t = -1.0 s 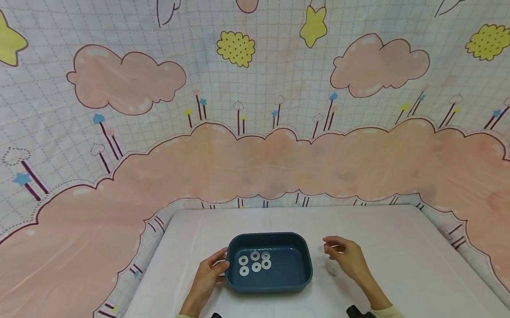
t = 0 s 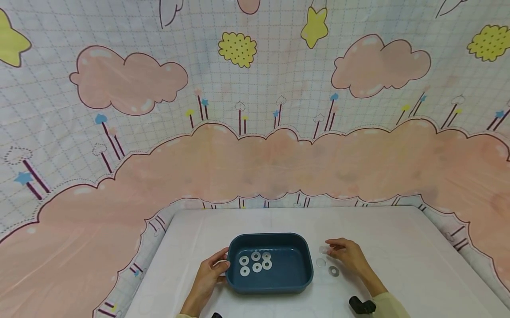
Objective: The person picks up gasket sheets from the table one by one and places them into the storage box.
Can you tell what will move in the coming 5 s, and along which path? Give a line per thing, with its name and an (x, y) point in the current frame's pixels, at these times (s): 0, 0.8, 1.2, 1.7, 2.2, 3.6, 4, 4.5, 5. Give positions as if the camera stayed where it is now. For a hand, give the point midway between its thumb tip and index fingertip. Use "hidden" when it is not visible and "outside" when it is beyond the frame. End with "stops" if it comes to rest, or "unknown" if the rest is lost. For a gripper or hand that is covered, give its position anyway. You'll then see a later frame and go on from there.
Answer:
silver metal washer: (323, 250) (323, 250) (324, 249) (326, 250) (328, 251) (314, 242) (304, 244) (287, 246) (271, 253)
right hand: (322, 247) (319, 249) (319, 251) (323, 249) (324, 247) (311, 239) (300, 239) (283, 243) (267, 250)

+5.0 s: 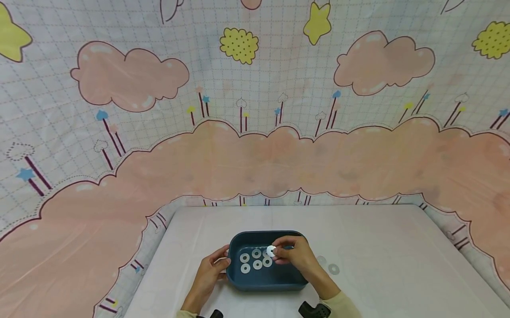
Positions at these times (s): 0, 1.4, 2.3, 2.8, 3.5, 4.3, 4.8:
silver metal washer: (272, 251) (259, 276) stops
right hand: (268, 247) (256, 271) (265, 259) (281, 249) (316, 246) (332, 256) (331, 264)

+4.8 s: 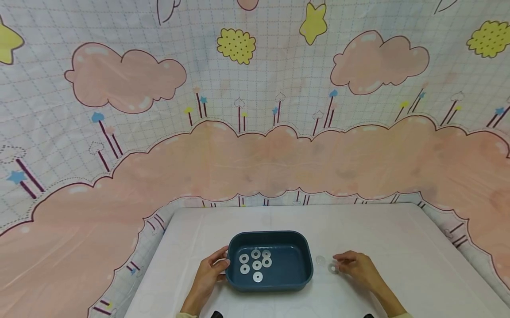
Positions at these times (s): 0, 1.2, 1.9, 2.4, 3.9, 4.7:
silver metal washer with wider hole: (334, 268) (335, 268) (337, 264) (333, 256) (300, 244) (280, 250)
right hand: (329, 263) (331, 268) (333, 261) (329, 251) (298, 240) (276, 245)

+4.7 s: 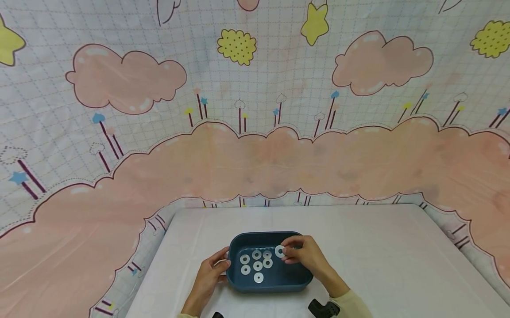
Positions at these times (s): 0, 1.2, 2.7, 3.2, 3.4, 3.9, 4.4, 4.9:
silver metal washer with wider hole: (280, 251) (268, 271) (268, 275) stops
right hand: (277, 247) (265, 266) (269, 253) (286, 246) (295, 243) (311, 242) (318, 246) (316, 255)

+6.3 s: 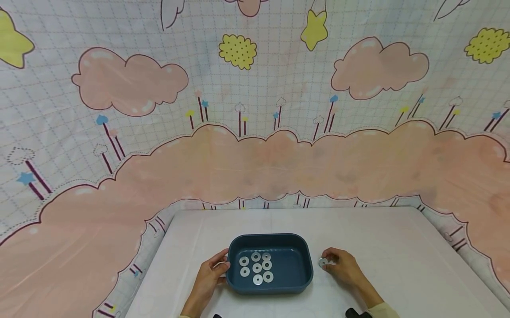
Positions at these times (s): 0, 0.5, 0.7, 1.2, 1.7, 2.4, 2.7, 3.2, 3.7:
silver metal washer: (323, 262) (322, 256) (322, 253) (317, 245) (303, 242) (278, 247) (267, 254) (255, 264) (248, 276)
right hand: (318, 262) (318, 254) (316, 250) (313, 242) (300, 238) (275, 245) (264, 250) (252, 260) (245, 273)

